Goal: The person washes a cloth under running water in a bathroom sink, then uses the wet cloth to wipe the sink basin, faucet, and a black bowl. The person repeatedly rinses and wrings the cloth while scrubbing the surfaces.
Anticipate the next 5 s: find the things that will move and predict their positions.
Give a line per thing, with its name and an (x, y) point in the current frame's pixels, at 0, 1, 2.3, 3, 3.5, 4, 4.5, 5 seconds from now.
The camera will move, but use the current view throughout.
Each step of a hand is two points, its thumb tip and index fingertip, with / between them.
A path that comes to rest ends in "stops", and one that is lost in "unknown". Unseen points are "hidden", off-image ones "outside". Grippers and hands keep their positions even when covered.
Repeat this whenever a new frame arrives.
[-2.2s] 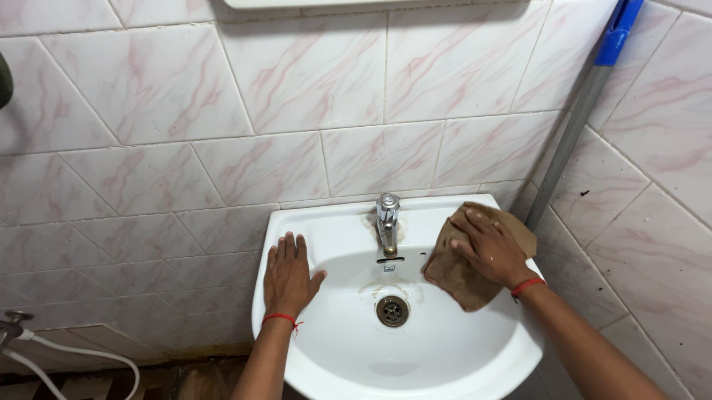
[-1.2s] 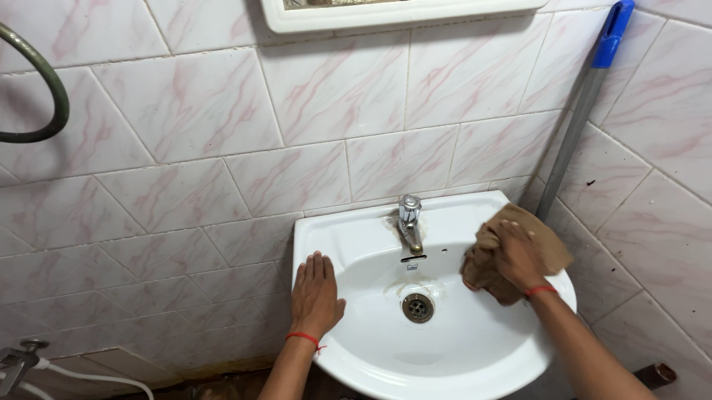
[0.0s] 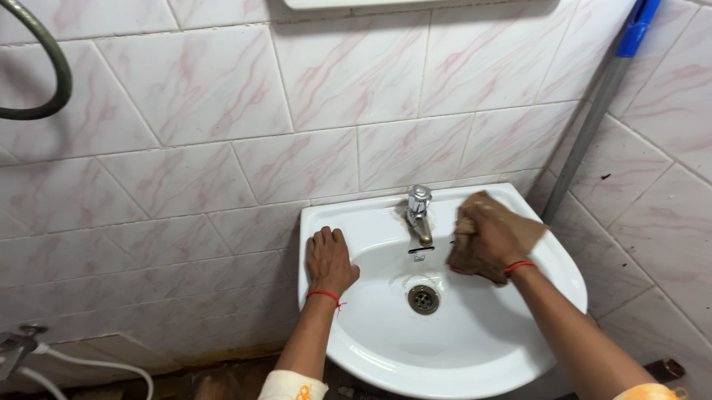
brown cloth: (489, 237) (507, 239) (571, 228) (499, 215) (504, 213) (465, 194) (404, 204) (408, 203)
left hand: (348, 267)/(337, 242) (363, 267)/(335, 223) stops
right hand: (480, 238)/(465, 209) (509, 248)/(497, 214) (597, 208)/(583, 186) (466, 227)/(486, 200) (486, 225)/(494, 200) (484, 193)/(474, 182) (400, 192)/(408, 196) (406, 210)/(403, 196)

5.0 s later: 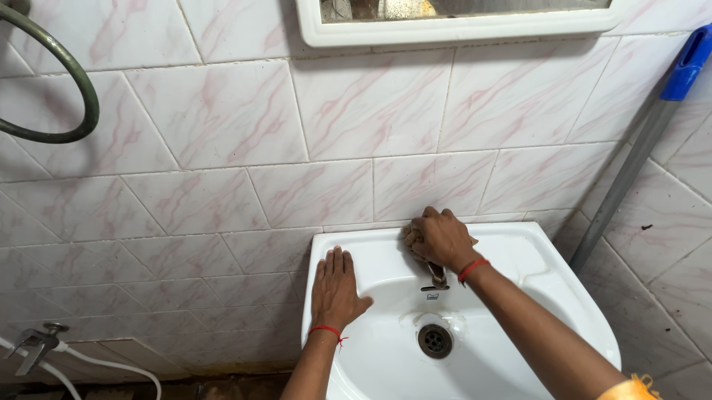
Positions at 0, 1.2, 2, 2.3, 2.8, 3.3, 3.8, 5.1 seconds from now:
brown cloth: (421, 239) (381, 259) (351, 280) (351, 276) (351, 267) (337, 296) (353, 252) (352, 376)
left hand: (369, 301)/(344, 252) (347, 257)/(319, 236) (321, 245)/(316, 237) (315, 247)/(314, 237) (311, 248)/(318, 239) (289, 248)/(306, 245) (309, 248)/(312, 241) (369, 309)/(348, 261)
right hand: (418, 246)/(416, 231) (354, 280)/(353, 248) (321, 309)/(322, 268) (316, 302)/(322, 265) (322, 288)/(328, 254) (325, 332)/(319, 287) (323, 273)/(328, 238) (353, 396)/(356, 346)

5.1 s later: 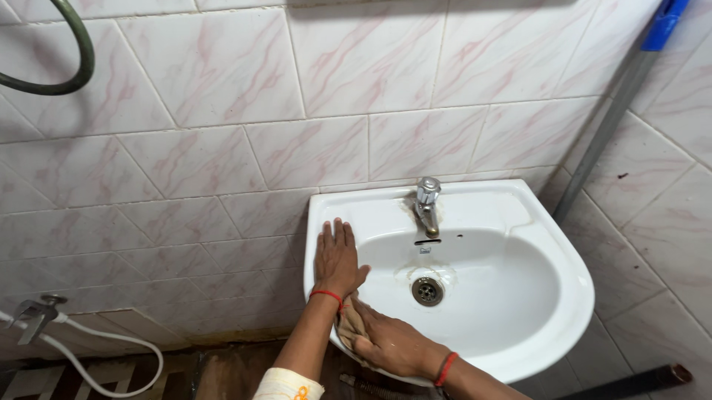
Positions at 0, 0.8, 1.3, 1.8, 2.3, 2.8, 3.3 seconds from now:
brown cloth: (354, 324) (360, 331) (526, 332) (462, 343) (465, 306) (477, 280) (418, 323)
left hand: (366, 267)/(344, 223) (364, 267)/(343, 230) (362, 268)/(344, 230) (359, 268)/(344, 228) (365, 256)/(345, 226) (367, 246)/(340, 217) (367, 239)/(340, 218)
right hand: (356, 341)/(356, 300) (355, 344)/(362, 312) (493, 350)/(486, 325) (452, 351)/(451, 339) (447, 328)/(449, 310) (486, 308)/(468, 286) (430, 337)/(410, 322)

